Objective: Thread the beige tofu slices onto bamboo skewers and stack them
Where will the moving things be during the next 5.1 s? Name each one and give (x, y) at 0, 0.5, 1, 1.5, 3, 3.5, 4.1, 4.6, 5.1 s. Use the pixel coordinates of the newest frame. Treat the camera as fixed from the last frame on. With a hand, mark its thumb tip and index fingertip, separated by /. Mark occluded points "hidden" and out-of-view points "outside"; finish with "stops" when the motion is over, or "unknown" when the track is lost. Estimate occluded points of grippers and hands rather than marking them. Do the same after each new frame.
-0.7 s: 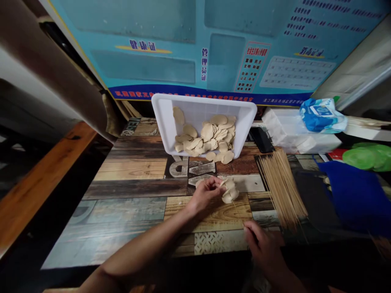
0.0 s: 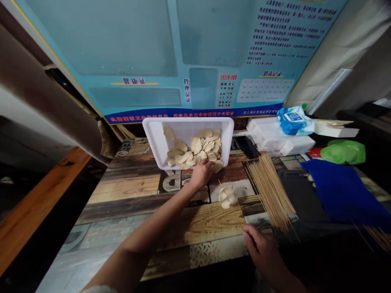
bamboo skewer with tofu slices: (231, 202) (231, 204) (221, 205) (221, 205) (229, 210) (238, 210) (233, 212) (224, 214) (225, 213)
beige tofu slice: (214, 166) (212, 177) (210, 179) (211, 183) (224, 196) hidden hidden hidden hidden
left hand: (214, 168)/(215, 164) (211, 175)/(209, 176) (205, 182)/(207, 180) (207, 184)/(209, 183) (224, 201)/(227, 198) (215, 158)/(217, 158) (208, 182)/(205, 183) (207, 184)/(207, 182) (211, 188)/(210, 183)
right hand: (246, 232)/(240, 236) (248, 234)/(241, 238) (240, 233)/(235, 237) (241, 234)/(235, 235) (240, 234)/(235, 241) (251, 236)/(245, 243) (249, 240)/(242, 245) (242, 239)/(236, 244) (242, 238)/(237, 242)

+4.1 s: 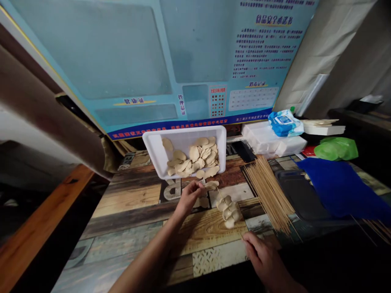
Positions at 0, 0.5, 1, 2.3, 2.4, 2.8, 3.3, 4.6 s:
bamboo skewer with tofu slices: (231, 214) (225, 217) (226, 217) (226, 218) (227, 218) (227, 219) (306, 188) (310, 193)
beige tofu slice: (209, 185) (209, 187) (210, 189) (213, 199) (214, 199) (215, 198) hidden hidden
left hand: (206, 187)/(203, 188) (204, 189)/(205, 187) (208, 192)/(208, 188) (217, 200)/(217, 199) (218, 202)/(219, 200) (218, 202)/(219, 198) (217, 203)/(217, 196) (218, 173)/(216, 173)
right hand: (248, 241)/(242, 247) (242, 241)/(237, 247) (242, 239)/(238, 245) (243, 242)/(238, 247) (243, 241)/(239, 247) (245, 240)/(240, 246) (319, 213)/(316, 216) (266, 206)/(268, 209)

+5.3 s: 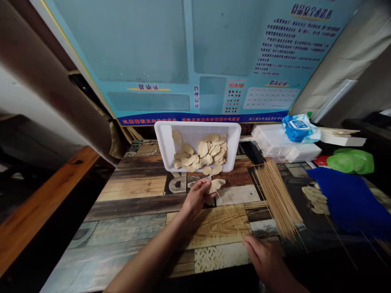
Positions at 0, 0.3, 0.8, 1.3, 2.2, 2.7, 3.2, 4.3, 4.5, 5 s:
bamboo skewer with tofu slices: (231, 216) (231, 215) (232, 214) (232, 214) (241, 211) (236, 213) (232, 214) (233, 212) (235, 210) (241, 210)
beige tofu slice: (217, 185) (217, 184) (217, 185) (219, 189) (238, 208) (233, 212) (229, 214) (231, 212) (233, 210) (237, 211)
beige tofu slice: hidden hidden hidden hidden (219, 183) (219, 188) (219, 185) (224, 190) (231, 195) (235, 198)
left hand: (211, 182)/(211, 183) (212, 184)/(213, 181) (215, 188)/(216, 182) (217, 191)/(217, 188) (220, 186)/(221, 184) (216, 184)/(214, 182) (216, 185)/(216, 182) (224, 193)/(221, 186) (231, 201)/(229, 197) (220, 172)/(220, 171)
right hand: (248, 241)/(242, 249) (247, 240)/(243, 249) (250, 240)/(244, 244) (248, 239)/(242, 244) (255, 238)/(250, 246) (252, 241)/(246, 249) (249, 241)/(244, 249) (249, 239)/(245, 247) (252, 238)/(247, 247) (259, 238)/(254, 245)

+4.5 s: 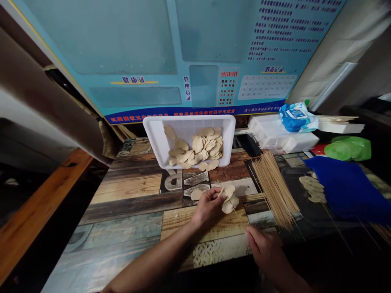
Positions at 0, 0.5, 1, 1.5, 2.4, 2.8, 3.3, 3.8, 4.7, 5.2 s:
bamboo skewer with tofu slices: (233, 204) (239, 205) (232, 206) (230, 206) (230, 204) (229, 206) (232, 204) (234, 203) (220, 210) (219, 207)
beige tofu slice: (230, 205) (235, 205) (229, 208) (228, 207) (229, 206) (228, 210) (231, 207) (233, 206) (221, 214) (222, 212)
beige tofu slice: (212, 165) (214, 164) (216, 179) (213, 179) (222, 187) (222, 190) hidden hidden hidden hidden
beige tofu slice: hidden hidden hidden hidden hidden hidden (189, 158) (195, 167) (204, 183) (206, 184)
left hand: (227, 196)/(226, 193) (216, 167)/(216, 165) (212, 180)/(213, 179) (212, 181)/(213, 180) (221, 191)/(220, 181) (226, 196)/(225, 193) (195, 159)/(193, 156) (190, 162)/(192, 167) (201, 182)/(199, 183) (204, 186)/(203, 183)
right hand: (249, 232)/(245, 240) (256, 231)/(252, 238) (251, 233)/(245, 240) (250, 233)/(242, 235) (250, 232)/(243, 237) (250, 233)/(242, 237) (253, 232)/(247, 237) (254, 232)/(249, 238) (243, 236)/(238, 241) (243, 234)/(237, 237)

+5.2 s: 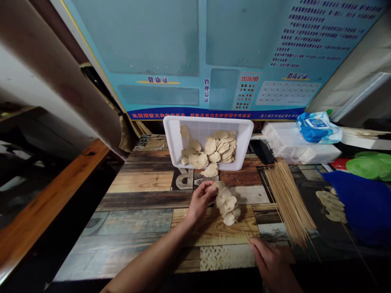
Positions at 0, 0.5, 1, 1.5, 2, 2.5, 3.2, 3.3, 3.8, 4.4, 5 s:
bamboo skewer with tofu slices: (230, 212) (231, 210) (230, 209) (229, 212) (226, 211) (228, 212) (335, 206) (336, 209) stops
bamboo skewer with tofu slices: hidden hidden hidden hidden hidden hidden hidden hidden hidden (264, 196) (232, 217)
beige tofu slice: hidden hidden hidden hidden hidden hidden hidden hidden hidden (196, 161) (214, 186)
left hand: (217, 188)/(215, 186) (218, 191)/(218, 186) (219, 192)/(220, 189) (224, 199)/(226, 195) (230, 205)/(228, 200) (233, 209)/(232, 204) (227, 200)/(223, 192) (225, 199)/(222, 192) (222, 194)/(219, 191) (194, 156)/(198, 154) (210, 185)/(210, 184)
right hand: (254, 244)/(246, 245) (252, 244)/(246, 241) (252, 243)/(245, 244) (249, 242)/(243, 247) (246, 244)/(239, 248) (246, 244)/(240, 252) (370, 243)/(360, 244) (361, 237)/(354, 234) (295, 218)/(292, 222) (286, 230)/(278, 228) (249, 247)/(238, 245)

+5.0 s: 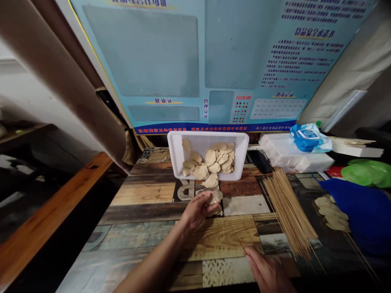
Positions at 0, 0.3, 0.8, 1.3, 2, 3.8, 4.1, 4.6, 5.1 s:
beige tofu slice: (215, 196) (211, 193) (216, 195) (213, 196) (221, 206) (224, 224) (225, 222) stops
beige tofu slice: hidden hidden hidden hidden hidden (212, 193) (215, 194) (215, 195) (219, 198)
left hand: (211, 195)/(211, 194) (207, 192)/(208, 191) (212, 197)/(215, 194) (210, 197)/(211, 193) (219, 209)/(218, 198) (207, 191)/(208, 188) (210, 193)/(211, 188) (211, 195)/(212, 191) (217, 200)/(215, 192)
right hand: (251, 257)/(240, 257) (248, 257)/(238, 259) (249, 256)/(242, 262) (248, 255)/(240, 256) (246, 255)/(239, 260) (242, 257)/(238, 265) (244, 256)/(239, 263) (245, 255)/(238, 255) (246, 255)/(239, 257)

